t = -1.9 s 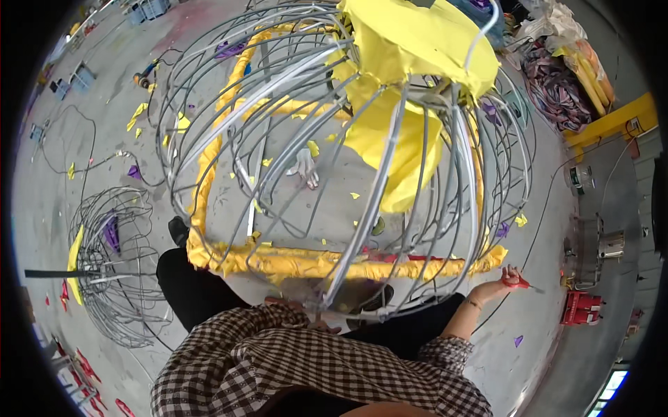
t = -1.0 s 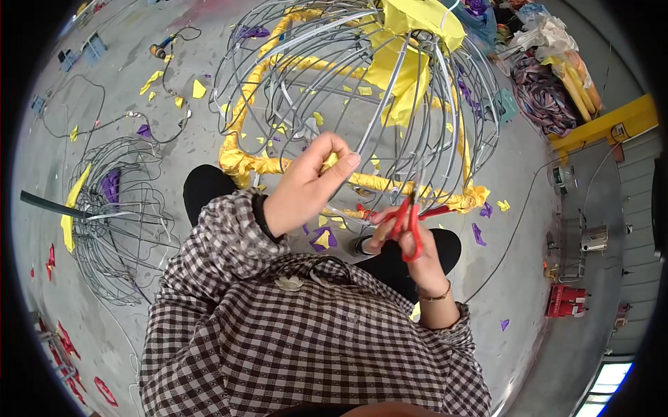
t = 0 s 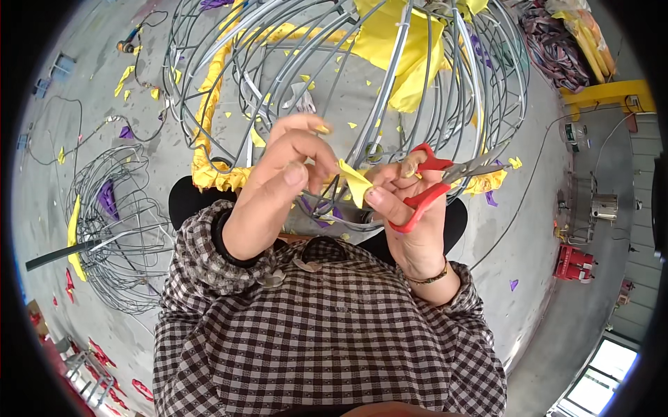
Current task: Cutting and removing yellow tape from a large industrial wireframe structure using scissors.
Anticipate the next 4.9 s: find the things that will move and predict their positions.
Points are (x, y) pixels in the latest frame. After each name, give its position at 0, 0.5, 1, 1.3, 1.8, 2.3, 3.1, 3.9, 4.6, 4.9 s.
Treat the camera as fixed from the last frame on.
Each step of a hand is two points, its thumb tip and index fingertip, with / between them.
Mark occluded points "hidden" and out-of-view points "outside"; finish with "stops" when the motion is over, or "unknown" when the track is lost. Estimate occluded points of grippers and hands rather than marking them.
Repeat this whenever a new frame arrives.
red-handled scissors: (447, 178) (457, 208) (456, 201) (419, 194) (446, 204) (467, 229) (490, 212) (486, 209) (425, 210) (427, 205)
small yellow fabric scrap: (355, 182) (381, 204) (382, 197) (313, 207) hidden hidden hidden hidden hidden hidden
large yellow fabric piece: (405, 50) (405, 50) (405, 50) (405, 50) (405, 50) (405, 50) (416, 60) (412, 57) (410, 49) (408, 50)
left hand: (294, 167)/(330, 144) (341, 192)/(277, 74) (204, 146)/(146, 99) (265, 193)/(193, 119) (137, 205)/(125, 186) (328, 130)/(364, 107) (383, 73)/(401, 56) (395, 103)/(396, 74) (385, 44)/(363, 42) (371, 42)/(368, 49)
right hand: (366, 198)/(403, 170) (389, 217)/(421, 197) (402, 209)/(417, 196) (366, 214)/(374, 200) (416, 224)/(397, 209) (436, 257)/(398, 227) (484, 233)/(437, 217) (471, 237)/(424, 219) (387, 240)/(369, 222) (391, 237)/(373, 219)

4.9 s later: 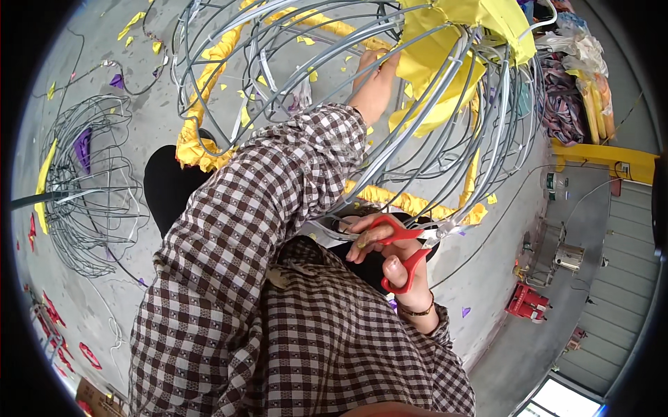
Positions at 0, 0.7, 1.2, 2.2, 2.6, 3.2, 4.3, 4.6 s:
red-handled scissors: (424, 239) (423, 220) (421, 213) (234, 199) (102, 207) (121, 190) (148, 205) (168, 200)
large yellow fabric piece: (439, 78) (436, 85) (436, 85) (436, 85) (436, 85) (436, 85) (458, 125) (457, 117)
left hand: (402, 58)/(394, 62) (386, 55)/(386, 60) (391, 147)/(396, 124) (230, 163)/(252, 111) (74, 186)/(73, 140) (99, 159)/(101, 118) (132, 172)/(137, 119) (153, 170)/(160, 115)
right hand: (384, 264)/(365, 240) (399, 240)/(359, 238) (393, 236)/(361, 240) (508, 226)/(507, 211) (486, 171)/(481, 156) (514, 147)/(468, 102) (482, 184)/(489, 178) (478, 152)/(491, 151)

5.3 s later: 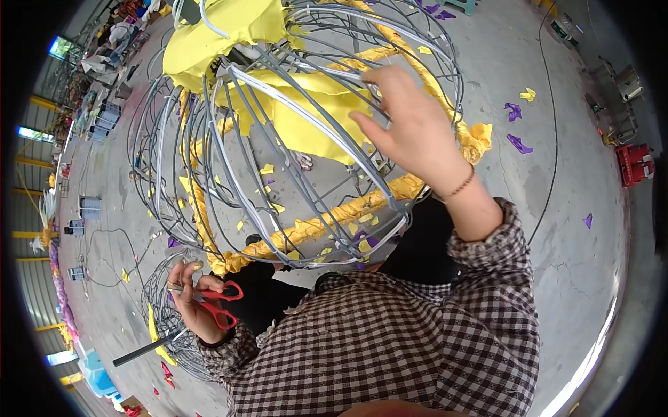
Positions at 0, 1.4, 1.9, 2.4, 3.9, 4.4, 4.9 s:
red-handled scissors: (201, 298) (212, 290) (221, 297) (229, 296) (228, 288) (207, 268) (223, 242)
large yellow fabric piece: (311, 115) (310, 95) (310, 94) (316, 84) (324, 80) (209, 154) (209, 154)
left hand: (182, 285)/(179, 260) (192, 276)/(193, 258) (204, 283)/(206, 263) (214, 281)/(218, 264) (215, 272)/(221, 255) (180, 243)/(195, 226) (173, 212)/(194, 203)
right hand: (375, 100)/(378, 77) (359, 66)/(350, 45) (337, 70)/(341, 53) (342, 43)/(340, 45) (408, 50)/(389, 57) (542, 201)/(510, 176) (280, 275)/(260, 237)

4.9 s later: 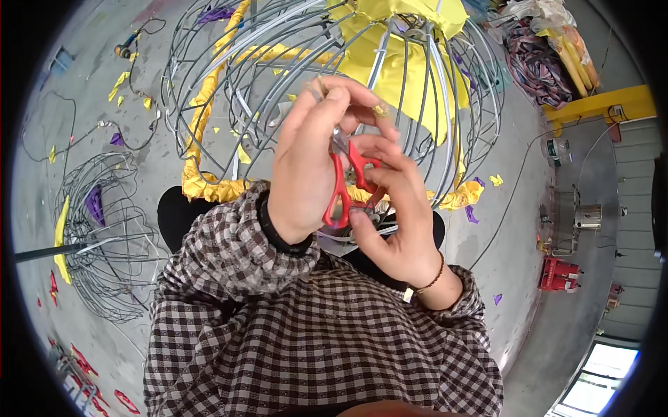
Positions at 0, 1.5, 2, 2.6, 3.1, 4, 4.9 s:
red-handled scissors: (342, 154) (428, 89) (423, 92) (419, 81) (418, 79) (418, 85) (519, 171)
large yellow fabric piece: (407, 81) (416, 76) (421, 76) (420, 69) (424, 69) (426, 74) (416, 85)
left hand: (337, 86)/(370, 99) (393, 51)/(387, 52) (403, 49)/(395, 51) (407, 51)/(401, 52) (407, 50)/(401, 53) (407, 53)/(405, 54) (362, 113)/(351, 76)
right hand: (357, 217)/(373, 171) (444, 80)/(420, 131) (425, 80)/(415, 140) (420, 71)/(415, 132) (420, 70)/(414, 130) (413, 78)/(412, 132) (522, 197)/(481, 209)

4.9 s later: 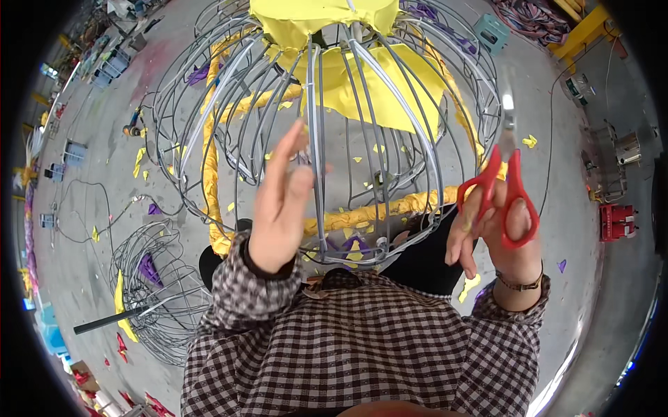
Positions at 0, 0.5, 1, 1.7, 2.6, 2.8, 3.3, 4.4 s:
red-handled scissors: (506, 156) (525, 151) (514, 161) (503, 164) (362, 201) (366, 217) (386, 227) (364, 232)
left hand: (310, 155)/(294, 118) (333, 47)/outside (310, 66)/(316, 8) (335, 90)/(354, 24) (340, 137)/(331, 110) (355, 127)/(345, 95) (355, 109)/(356, 91) (372, 130)/(370, 105)
right hand: (515, 192)/(469, 218) (539, 170)/(503, 193) (529, 178)/(498, 196) (519, 180)/(487, 199) (391, 210)/(357, 251) (398, 233)/(360, 270) (414, 244)/(379, 281) (385, 248)/(363, 279)

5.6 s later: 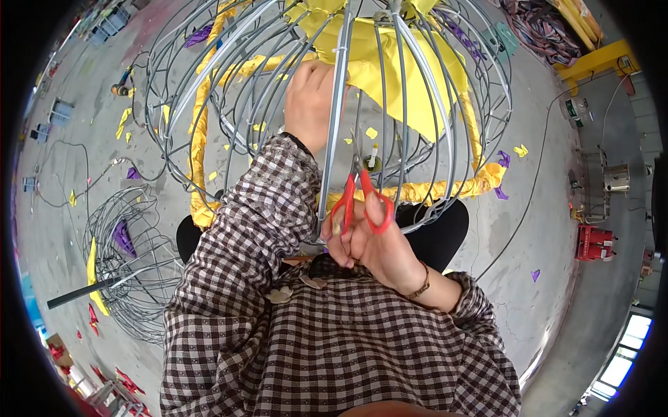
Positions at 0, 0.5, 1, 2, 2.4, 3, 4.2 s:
red-handled scissors: (357, 175) (357, 130) (347, 127) (346, 105) (347, 106) (351, 143) (358, 193)
large yellow fabric piece: (402, 75) (401, 68) (397, 69) (401, 70) (401, 71) (403, 73) (381, 69)
left hand: (343, 90)/(349, 75) (347, 87)/(347, 77) (344, 87)/(346, 76) (339, 86)/(346, 76) (342, 95)/(349, 69) (341, 87)/(354, 70) (317, 68)/(308, 71)
right hand: (372, 190)/(338, 231) (360, 132)/(338, 165) (348, 127)/(333, 155) (346, 116)/(335, 135) (348, 111)/(335, 131) (344, 146)/(327, 166) (365, 215)/(346, 247)

